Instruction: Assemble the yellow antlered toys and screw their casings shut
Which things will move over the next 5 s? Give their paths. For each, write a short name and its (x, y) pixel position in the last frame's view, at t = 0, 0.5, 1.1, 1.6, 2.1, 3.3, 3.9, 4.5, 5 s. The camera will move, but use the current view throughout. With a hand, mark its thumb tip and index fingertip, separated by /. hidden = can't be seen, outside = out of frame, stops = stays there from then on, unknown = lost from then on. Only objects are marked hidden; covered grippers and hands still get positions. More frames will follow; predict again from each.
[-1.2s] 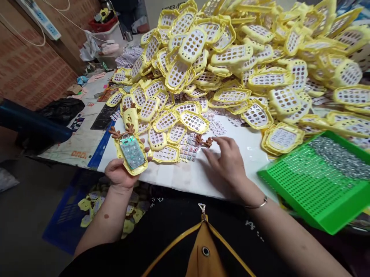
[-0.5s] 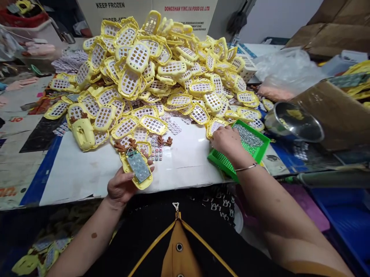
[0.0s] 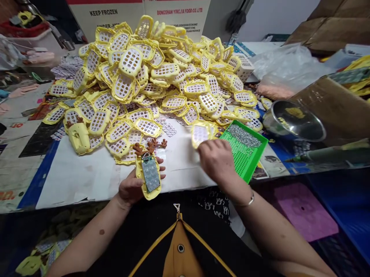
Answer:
yellow antlered casing with circuit board: (150, 175) (151, 186) (159, 180) (161, 189) (154, 187) (164, 178) (168, 175) (166, 184) (173, 185)
yellow front casing with white keypad: (202, 135) (173, 187) (216, 168) (235, 178) (202, 180) (189, 188) (191, 181) (195, 191) (201, 190)
left hand: (144, 182)/(156, 159) (143, 191)/(159, 161) (156, 193)/(165, 163) (161, 204)/(166, 177) (158, 209)/(161, 174) (172, 191)/(164, 162) (175, 190)/(167, 158) (168, 181)/(167, 163) (176, 176)/(172, 164)
right hand: (199, 150)/(198, 152) (187, 184)/(179, 171) (208, 170)/(187, 160) (222, 172)/(188, 160) (191, 169)/(173, 164) (172, 198)/(169, 171) (174, 195)/(170, 169) (171, 205)/(163, 177) (173, 186)/(173, 180)

